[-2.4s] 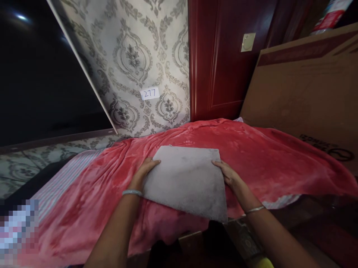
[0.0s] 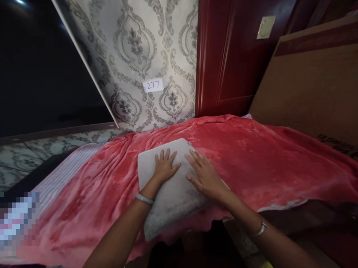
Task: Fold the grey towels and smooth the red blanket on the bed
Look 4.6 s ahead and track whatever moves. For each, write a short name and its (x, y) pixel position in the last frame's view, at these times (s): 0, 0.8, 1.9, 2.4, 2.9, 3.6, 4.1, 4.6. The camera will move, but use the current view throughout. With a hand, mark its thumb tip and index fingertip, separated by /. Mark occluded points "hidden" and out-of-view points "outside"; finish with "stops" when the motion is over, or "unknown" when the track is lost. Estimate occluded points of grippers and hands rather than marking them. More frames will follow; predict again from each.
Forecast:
folded grey towel: (175, 186) (177, 185) (177, 184) (176, 185) (179, 182) (181, 180) stops
left hand: (179, 164)/(176, 152) (171, 148)/(168, 144) (183, 145)/(181, 140) (179, 145)/(178, 142) (163, 166)/(164, 156) (155, 159)/(153, 152) (156, 186)/(160, 174) (151, 170)/(150, 160)

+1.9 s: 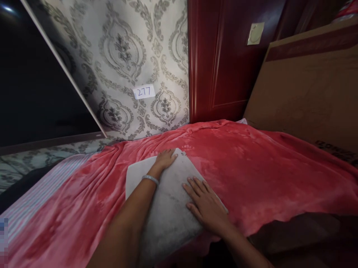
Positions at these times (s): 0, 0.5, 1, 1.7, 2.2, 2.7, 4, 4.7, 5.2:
left hand: (177, 155)/(175, 149) (172, 156)/(172, 151) (154, 180)/(156, 168) (146, 172)/(145, 164) (145, 206)/(151, 190) (142, 186)/(141, 172) (163, 171)/(162, 161) (181, 170)/(183, 160) (145, 168)/(144, 161)
right hand: (187, 204)/(182, 185) (188, 202)/(182, 186) (157, 227)/(150, 207) (152, 244)/(143, 223) outside/(121, 263) outside/(117, 264) (187, 223)/(176, 214) (204, 213)/(194, 200) (204, 214)/(195, 201)

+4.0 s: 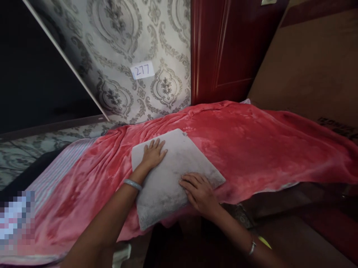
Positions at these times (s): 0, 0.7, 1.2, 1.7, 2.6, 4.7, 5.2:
folded grey towel: (171, 175) (171, 175) (172, 172) (171, 174) (170, 171) (168, 185) (191, 157)
left hand: (165, 150)/(164, 141) (182, 149)/(183, 140) (147, 148)/(146, 143) (139, 175)/(133, 163) (136, 192)/(139, 188) unknown
right hand: (188, 189)/(178, 183) (203, 182)/(194, 172) (203, 182)/(195, 173) (203, 183)/(195, 174) (194, 196)/(180, 184) (192, 159)/(188, 154) (221, 153)/(216, 146)

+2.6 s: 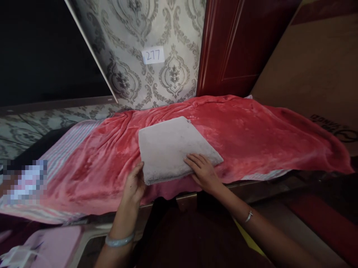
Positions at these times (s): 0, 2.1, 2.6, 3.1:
folded grey towel: (175, 149) (172, 160) (196, 134) outside
right hand: (194, 172)/(183, 160) (195, 139)/(191, 136) (223, 131)/(219, 127) unknown

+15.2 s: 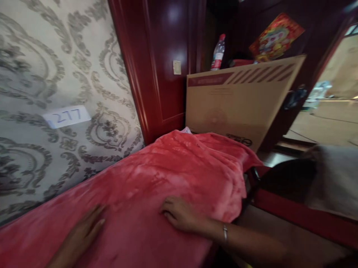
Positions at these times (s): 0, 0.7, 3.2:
red plush blanket: (143, 205) (155, 204) (150, 211)
left hand: (101, 218)/(104, 209) (130, 218)/(126, 203) (180, 254)/(180, 258)
right hand: (167, 216)/(160, 217) (226, 156)/(227, 156) (243, 153)/(244, 150)

